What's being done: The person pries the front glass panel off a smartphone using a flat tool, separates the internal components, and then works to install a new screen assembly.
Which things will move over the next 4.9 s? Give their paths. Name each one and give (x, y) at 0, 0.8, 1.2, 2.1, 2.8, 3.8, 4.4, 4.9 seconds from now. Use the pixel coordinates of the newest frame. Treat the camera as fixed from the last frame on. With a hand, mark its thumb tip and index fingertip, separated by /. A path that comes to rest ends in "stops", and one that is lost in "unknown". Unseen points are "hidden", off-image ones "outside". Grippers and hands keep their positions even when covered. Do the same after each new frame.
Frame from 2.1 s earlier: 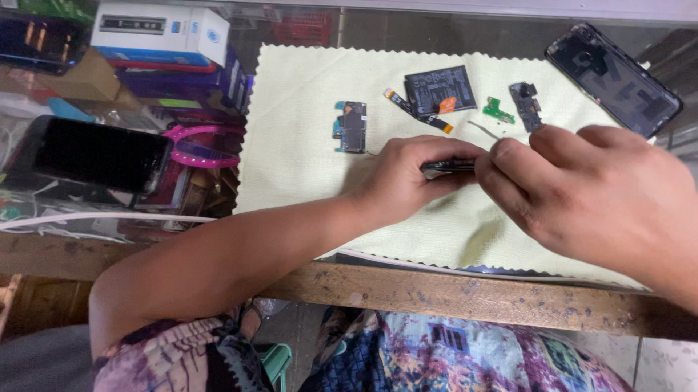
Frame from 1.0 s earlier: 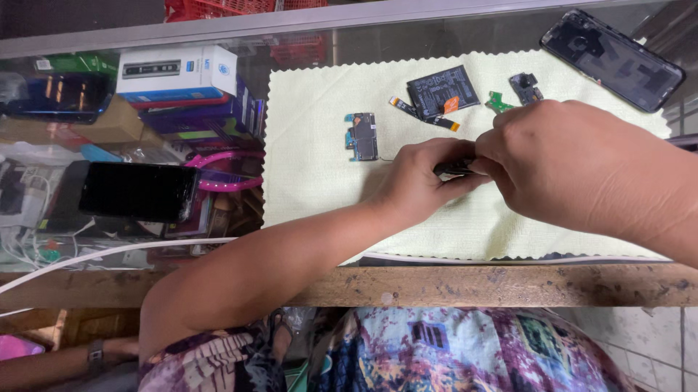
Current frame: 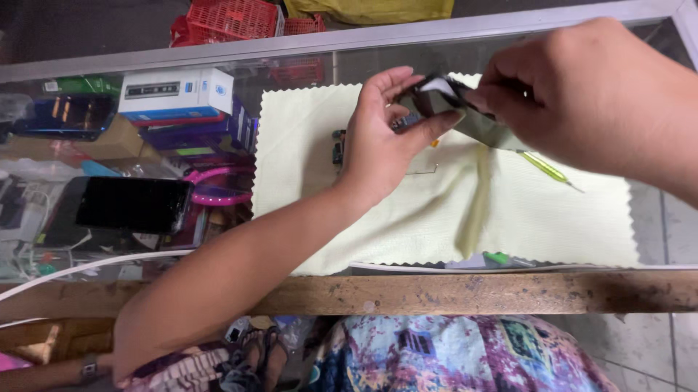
phone screen panel with red back: (464, 111) (456, 103) (438, 91) (425, 157) (420, 169) (396, 188) (402, 190) (404, 192)
phone mid-frame with copper patch: (469, 107) (464, 99) (461, 94) (445, 160) (435, 174) (402, 193) (406, 195) (408, 197)
silver utility knife: (478, 106) (468, 89) (471, 68) (553, 177) (553, 177) (477, 156) (467, 163) (624, 157)
left hand: (452, 122)/(407, 72) (493, 112)/(400, 51) (477, 95)/(422, 33) (458, 153)/(440, 99) (448, 166)/(435, 124) (430, 194)/(397, 128) (431, 200)/(397, 130) (430, 202)/(397, 131)
right hand: (487, 106)/(502, 101) (485, 96)/(500, 91) (473, 79)/(481, 75) (552, 252)/(545, 156) (505, 265)/(472, 235) (498, 168)/(467, 146) (490, 170)/(475, 162) (494, 169)/(456, 150)

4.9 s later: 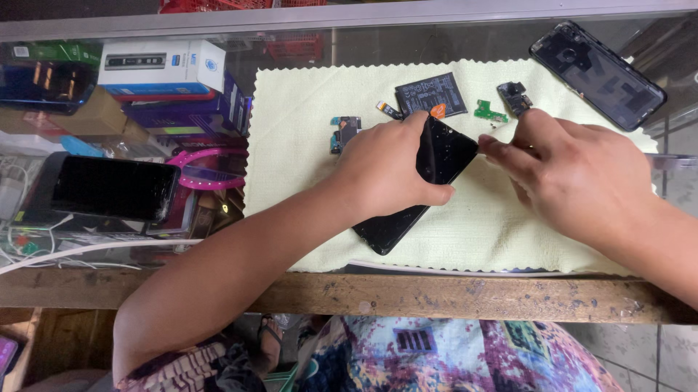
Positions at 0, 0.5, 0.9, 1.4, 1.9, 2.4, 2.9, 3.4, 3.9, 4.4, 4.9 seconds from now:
phone screen panel with red back: (418, 185) (414, 185) (411, 183) (405, 177) (397, 183) (393, 184) (392, 189) stops
phone mid-frame with copper patch: (422, 191) (421, 194) (416, 196) (408, 191) (399, 197) (396, 198) (394, 202) stops
silver utility knife: (665, 162) (655, 181) (513, 154) (490, 176) (479, 183) (479, 180) (630, 161) (633, 173) (484, 178) (549, 171) (543, 167)
left hand: (446, 199)/(415, 118) (445, 195)/(419, 116) (434, 204)/(440, 137) (430, 194)/(441, 138) (427, 201)/(432, 146) (423, 202)/(424, 153) (416, 217)/(433, 152) (420, 213)/(431, 157) (410, 225)/(438, 167) stops
right hand: (519, 167)/(480, 144) (522, 169)/(480, 141) (544, 163)/(540, 149) (526, 180)/(517, 172) (511, 190)/(492, 180) (494, 189)/(481, 175) (493, 189)/(477, 178) (501, 187)/(472, 173) (520, 183)/(500, 168) (502, 191)/(491, 182) (501, 192)/(477, 181)

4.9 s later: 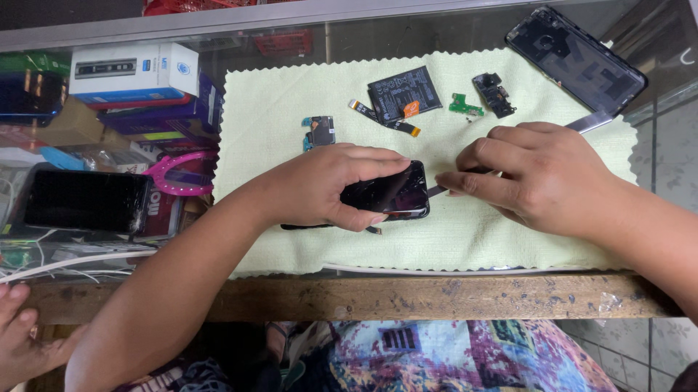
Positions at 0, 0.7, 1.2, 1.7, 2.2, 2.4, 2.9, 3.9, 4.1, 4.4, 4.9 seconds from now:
silver utility knife: (518, 158) (553, 155) (572, 137) (588, 141) (589, 151) (590, 161) (510, 159) (499, 166) (516, 157) (589, 139) (572, 160)
right hand: (470, 188)/(444, 178) (452, 192)/(452, 189) (453, 186)/(450, 177) (450, 173)/(454, 165) (454, 171)/(445, 163) (451, 173)/(450, 168) (454, 170)/(448, 162) (456, 183)/(449, 175) (456, 181)/(447, 174) (446, 175)/(439, 164) (443, 181)/(439, 173)

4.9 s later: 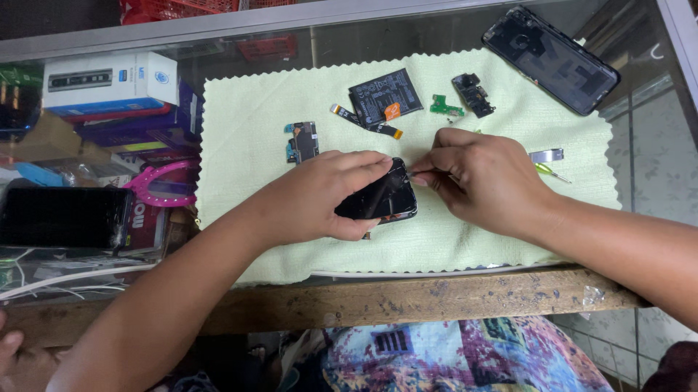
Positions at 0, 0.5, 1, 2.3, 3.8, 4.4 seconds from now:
phone screen panel with red back: (349, 198) (347, 200) (346, 195) (362, 178) (366, 153) (362, 168)
phone mid-frame with copper patch: (351, 209) (349, 212) (351, 208) (380, 185) (431, 164) (440, 168)
silver utility knife: (542, 157) (544, 157) (507, 167) (546, 192) stops
left hand: (369, 229)/(387, 164) (368, 230)/(385, 165) (372, 213)/(379, 152) (372, 146)/(372, 140) (341, 124)/(370, 135) (375, 160)/(381, 147)
right hand: (424, 181)/(421, 174) (421, 181)/(418, 173) (448, 188)/(440, 177) (382, 195)/(366, 175) (451, 184)/(426, 151) (466, 181)/(440, 150)

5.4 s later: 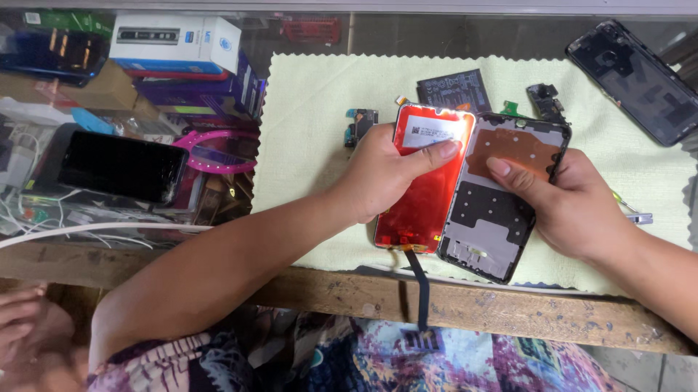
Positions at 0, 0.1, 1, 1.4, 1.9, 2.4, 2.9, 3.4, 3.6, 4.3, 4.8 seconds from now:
phone screen panel with red back: (424, 179) (422, 184) (417, 191) (423, 186) (422, 193) (416, 192) (403, 168) (397, 161) (398, 159) (398, 159) (393, 164)
phone mid-frame with copper patch: (504, 197) (502, 201) (497, 209) (504, 202) (505, 208) (510, 206) (533, 182) (538, 175) (541, 171) (543, 167) (565, 146)
left hand: (449, 150)/(454, 148) (451, 150)/(459, 145) (440, 154)/(451, 153) (451, 155)/(457, 157) (451, 147)/(461, 152) (440, 144)/(447, 148) (418, 111)/(426, 113) (409, 102)/(417, 98) (408, 99)/(415, 101) (407, 102)/(413, 100) (410, 110)/(415, 115)
right hand: (503, 167)/(484, 159) (501, 172)/(481, 165) (500, 181)/(480, 173) (507, 164)/(488, 157) (502, 169)/(488, 172) (514, 162)/(498, 158) (543, 137)/(523, 124) (553, 128)/(533, 117) (555, 125)/(538, 111) (554, 120)/(537, 111) (573, 100)/(554, 95)

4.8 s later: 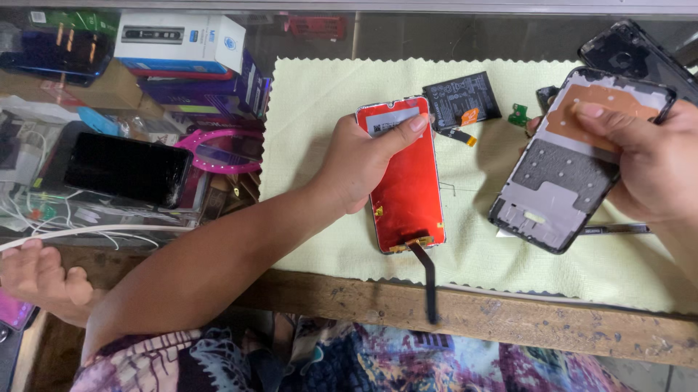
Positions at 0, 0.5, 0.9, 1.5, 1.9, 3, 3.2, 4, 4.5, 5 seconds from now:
phone screen panel with red back: (401, 175) (379, 159) (345, 132) (310, 118) (310, 127) stops
phone mid-frame with copper patch: (579, 160) (598, 148) (601, 147) (584, 167) (581, 156) (460, 205) stops
pale green cloth: (478, 177) (478, 177) (478, 177) (478, 177) (478, 177) (478, 177) (478, 165) (474, 167) (467, 167) (467, 167)
left hand: (419, 123)/(424, 127) (400, 104)/(403, 107) (371, 79)/(369, 81) (339, 76)/(319, 64) (305, 54)/(260, 5) (269, 105)/(301, 39) (305, 95)/(284, 27) (317, 122)/(293, 48) (319, 102)/(286, 11) (412, 279)/(446, 204)
right hand: (588, 114)/(568, 109) (612, 97)/(586, 91) (608, 94)/(589, 87) (583, 113)/(562, 110) (587, 108)/(565, 108) (611, 106)/(604, 74) (599, 134)/(587, 92) (589, 132)/(572, 84) (608, 160)/(588, 105) (575, 308)/(556, 273)

